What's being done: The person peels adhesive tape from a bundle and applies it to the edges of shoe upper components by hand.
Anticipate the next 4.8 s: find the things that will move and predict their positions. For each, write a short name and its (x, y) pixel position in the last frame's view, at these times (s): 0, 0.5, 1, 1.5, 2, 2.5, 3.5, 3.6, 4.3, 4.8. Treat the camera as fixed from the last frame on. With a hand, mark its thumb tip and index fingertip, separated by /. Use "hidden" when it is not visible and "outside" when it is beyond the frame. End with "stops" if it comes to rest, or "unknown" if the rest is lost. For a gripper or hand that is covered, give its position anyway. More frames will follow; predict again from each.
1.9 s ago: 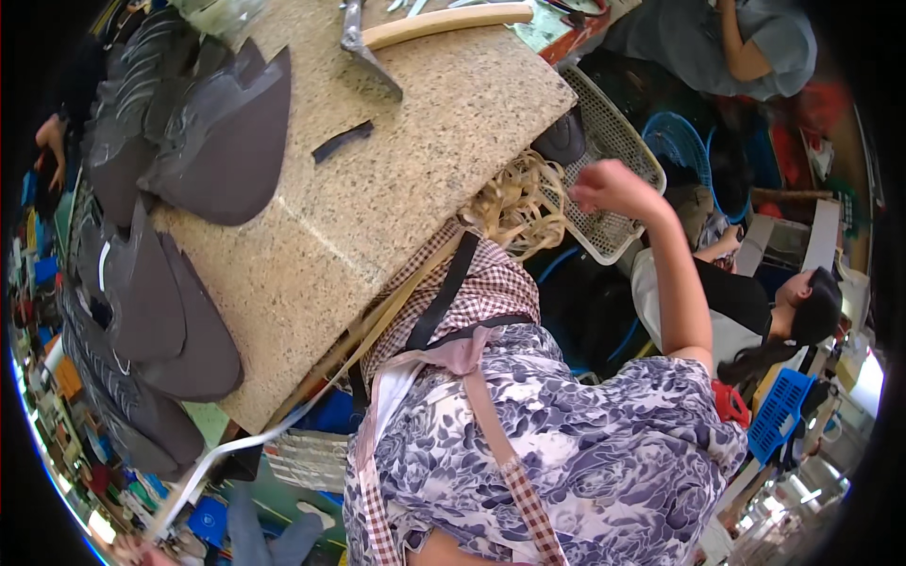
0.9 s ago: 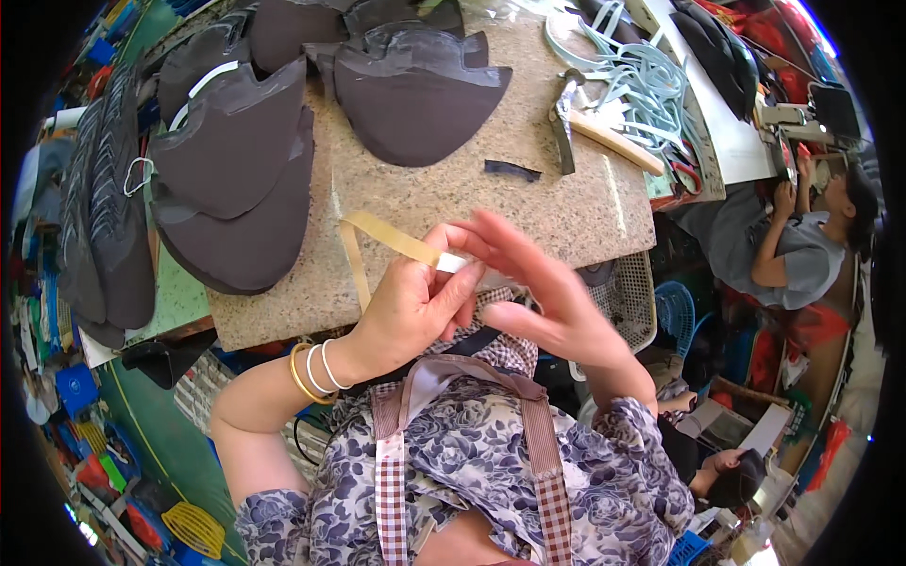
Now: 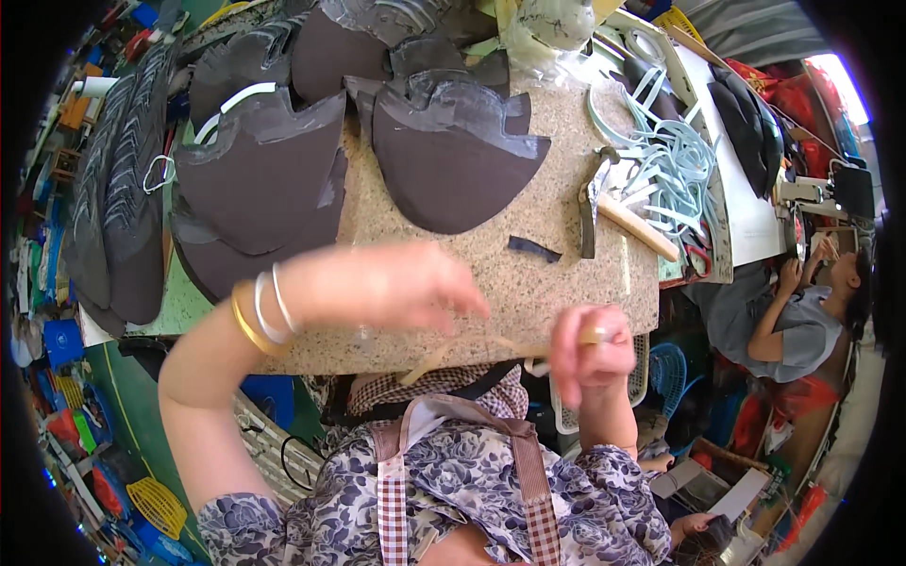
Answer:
white adhesive tape strip with tan backing: (481, 344) (634, 370) (554, 350) (476, 306) (430, 313) (456, 314) (469, 290) (493, 264) (625, 321) (535, 323)
black shoe upper with brown lining: (453, 170) (445, 174) (499, 233) (425, 363) (420, 378) (417, 372) (383, 364) (348, 336) (265, 239) (265, 239)
black shoe upper with brown lining: hidden hidden (484, 128) (484, 128) (484, 128) (484, 128) (484, 128) (484, 128) (488, 116) (415, 357)
left hand: (464, 304)/(480, 288) (441, 104)/(449, 80) (469, 167)/(494, 116) (421, 306)/(447, 229) (421, 334)/(439, 245) (390, 301)/(420, 268) (353, 304)/(348, 290) (322, 285)/(315, 270) (462, 37)/(474, 5) (375, 288)/(387, 238)
right hand: (590, 349)/(567, 361) (734, 344)/(721, 331) (608, 294)/(596, 292) (509, 313)/(500, 307) (458, 315)/(451, 308) (506, 344)/(499, 324) (472, 312)/(486, 308) (490, 300)/(503, 296) (730, 368)/(707, 376) (594, 291)/(561, 276)

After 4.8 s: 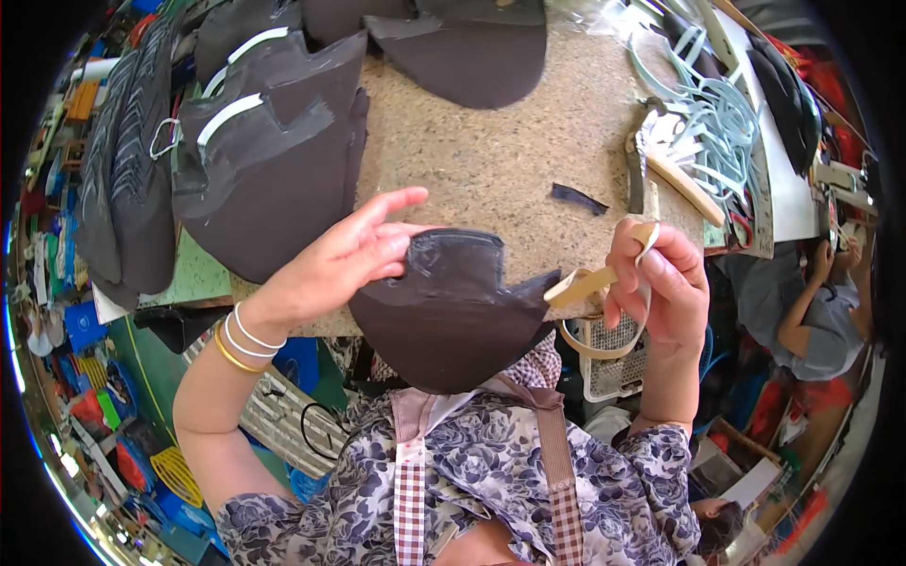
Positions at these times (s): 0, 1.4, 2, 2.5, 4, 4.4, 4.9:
white adhesive tape strip with tan backing: (587, 287) (490, 287) (522, 303) (529, 294) (648, 266) (452, 282) (445, 276)
black shoe upper with brown lining: (450, 318) (444, 338) (450, 341) (455, 347) (265, 191) stops
black shoe upper with brown lining: (464, 51) (464, 51) (464, 51) (464, 51) (464, 334) (457, 325) (450, 330)
left hand: (409, 242)/(423, 187) (412, 278)/(441, 248) (438, 277)/(461, 257) (455, 294)/(461, 281) (457, 287)/(478, 252) (437, 302)/(474, 214) (438, 287)/(475, 198)
right hand: (653, 257)/(619, 237) (542, 327)/(541, 301) (599, 328)/(595, 329) (585, 314)/(600, 293) (645, 273)/(638, 258) (478, 287)/(469, 276) (468, 283)/(472, 275)

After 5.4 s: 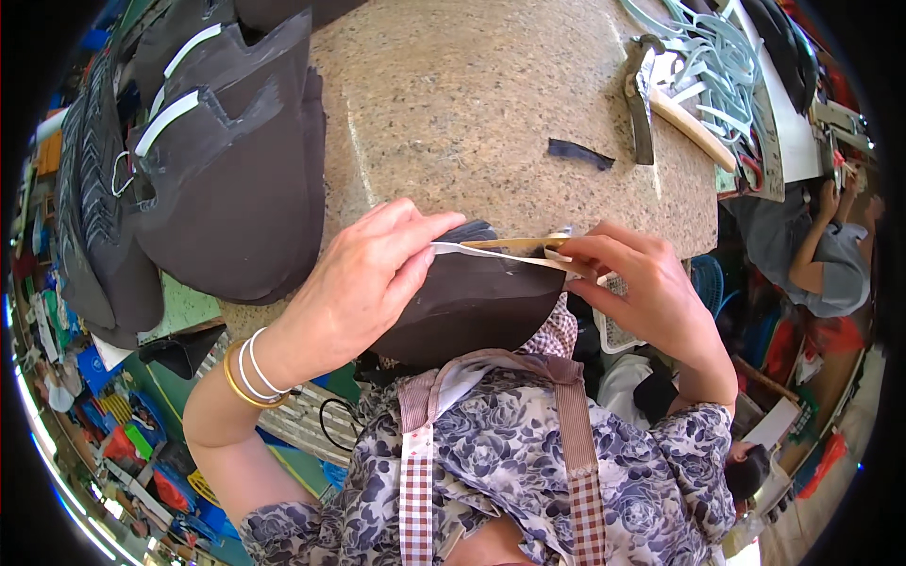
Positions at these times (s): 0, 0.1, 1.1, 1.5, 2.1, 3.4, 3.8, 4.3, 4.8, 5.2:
white adhesive tape strip with tan backing: (503, 250) (507, 254) (410, 255) hidden hidden hidden hidden hidden hidden hidden
black shoe upper with brown lining: (229, 198) (229, 198) (229, 198) (229, 198) (229, 198) (229, 198) (229, 198) (369, 364) (447, 307) (454, 295)
black shoe upper with brown lining: (467, 304) (469, 307) (256, 258) (419, 396) (440, 313) (446, 307) (430, 69) stops
left hand: (425, 263)/(445, 235) (439, 259)/(460, 227) (141, 253)/(142, 241) (418, 440)/(399, 370) (391, 263)/(405, 226) (393, 314)/(403, 256) (165, 141)/(144, 114) (312, 353)/(282, 313) (396, 264)/(405, 231) (397, 261)/(406, 224)
right hand: (574, 288)/(565, 252) (581, 285)/(575, 248) (428, 382)/(421, 378) (428, 377)/(487, 329) (468, 254)/(490, 246) (488, 347)/(439, 260) (522, 107)/(521, 72) (370, 325)/(372, 219) (489, 271)/(479, 239) (502, 248)/(465, 212)

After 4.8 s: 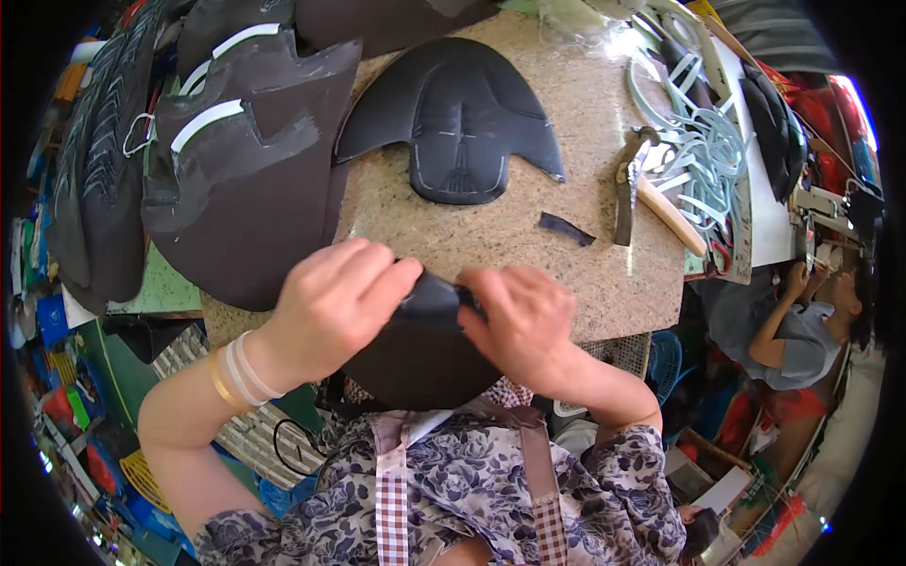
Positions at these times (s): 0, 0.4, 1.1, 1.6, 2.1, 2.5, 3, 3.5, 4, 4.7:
black shoe upper with brown lining: (248, 198) (248, 198) (248, 198) (248, 198) (248, 198) (248, 198) (248, 198) (248, 198) (248, 198) (404, 390)
black shoe upper with brown lining: (422, 347) (429, 335) (432, 338) (422, 354) (434, 351) (487, 121) (488, 130) (478, 130) stops
small black scrap strip: (566, 228) (566, 228) (566, 228) (566, 228) (553, 223) (544, 220) (563, 255) (585, 232) (602, 244) (602, 244)
left hand: (388, 297)/(403, 269) (385, 295)/(401, 263) (386, 305)/(398, 277) (374, 345)/(394, 298) (370, 363)/(391, 337) (440, 89)/(388, 100) (435, 118)/(429, 62) (254, 24)/outside (191, 166)/(172, 118) (376, 421)/(351, 378)
right hand: (465, 320)/(462, 289) (482, 301)/(456, 262) (493, 312)/(464, 272) (430, 376)/(414, 274) (517, 241)/(536, 182) (533, 266)/(543, 218) (579, 275)/(573, 248) (606, 275)/(590, 231) (587, 307)/(588, 279) (419, 373)/(439, 331)

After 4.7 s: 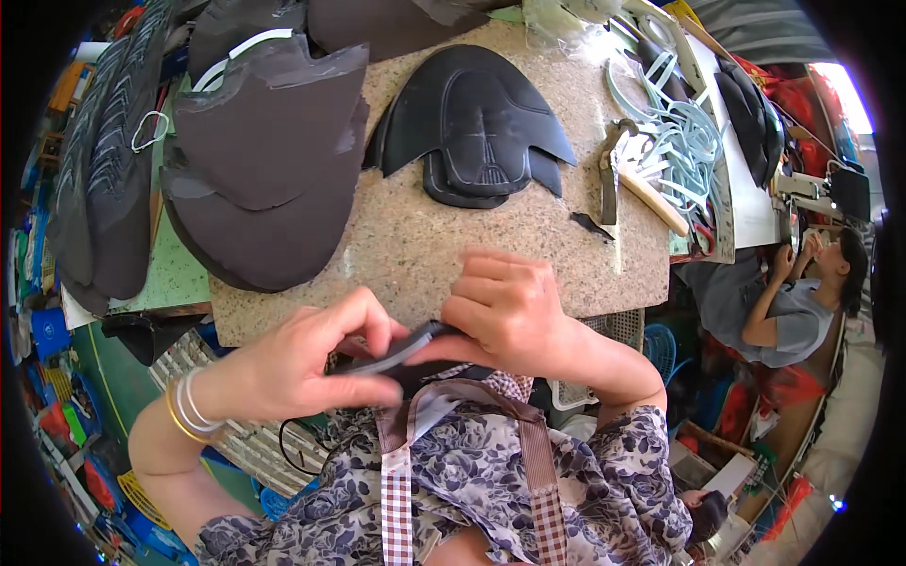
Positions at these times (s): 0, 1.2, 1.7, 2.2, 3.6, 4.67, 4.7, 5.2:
black shoe upper with brown lining: (418, 365) (444, 312) (437, 315) (433, 324) (470, 139) stops
black shoe upper with brown lining: (266, 141) (266, 141) (266, 141) (266, 141) (400, 312) (443, 332) (442, 333) (442, 340)
left hand: (393, 393)/(369, 350) (394, 283)/(415, 252) (399, 283)/(407, 263) (395, 328)/(411, 278) (390, 315)/(397, 271) (415, 292)/(429, 265) (415, 292)/(429, 266) (405, 337)/(424, 292)
right hand: (431, 349)/(449, 307) (491, 277)/(472, 231) (500, 300)/(476, 263) (466, 348)/(430, 283) (437, 327)/(454, 288) (504, 320)/(484, 282) (505, 320)/(485, 282) (477, 373)/(454, 291)

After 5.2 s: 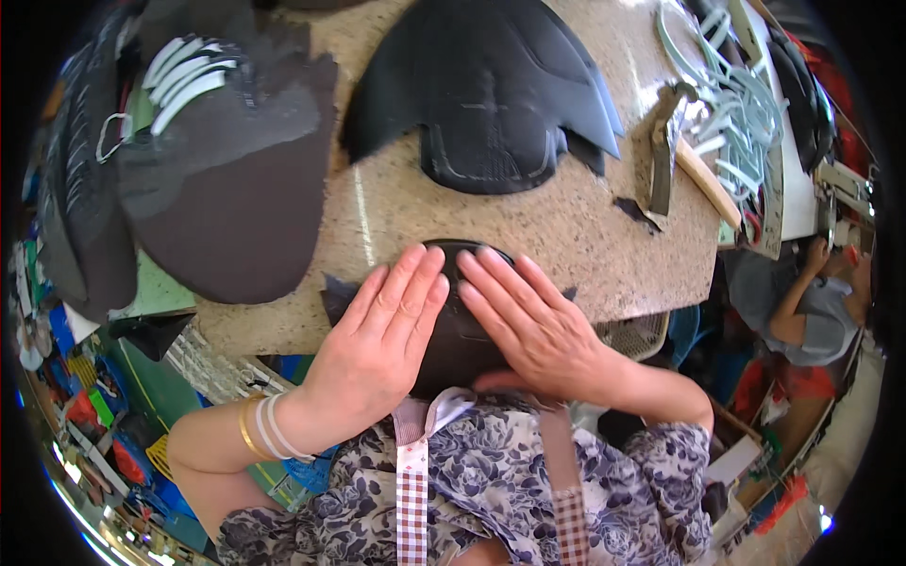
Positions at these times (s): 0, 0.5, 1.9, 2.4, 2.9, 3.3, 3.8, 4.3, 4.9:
black shoe upper with brown lining: (453, 333) (480, 76) (484, 92) (484, 92) hidden hidden hidden hidden hidden
black shoe upper with brown lining: (226, 195) (226, 195) (460, 324) (468, 317) (475, 76) stops
black shoe upper with brown lining: hidden hidden (230, 187) (230, 187) (246, 187) (398, 362) (439, 341) (441, 332) (435, 332)
left hand: (410, 337)/(430, 285) (196, 121)/(175, 89) (409, 293)/(432, 262) (418, 363)/(423, 287) (190, 126)/(159, 117) (333, 410)/(350, 365) (409, 290)/(421, 266) (382, 307)/(406, 263) (199, 162)/(201, 126)
right hand: (490, 371)/(465, 284) (557, 74)/(600, 21) (514, 291)/(484, 242) (531, 359)/(502, 313) (561, 24)/outside (402, 343)/(453, 286) (472, 284)/(485, 264) (514, 302)/(485, 265) (520, 357)/(480, 315)

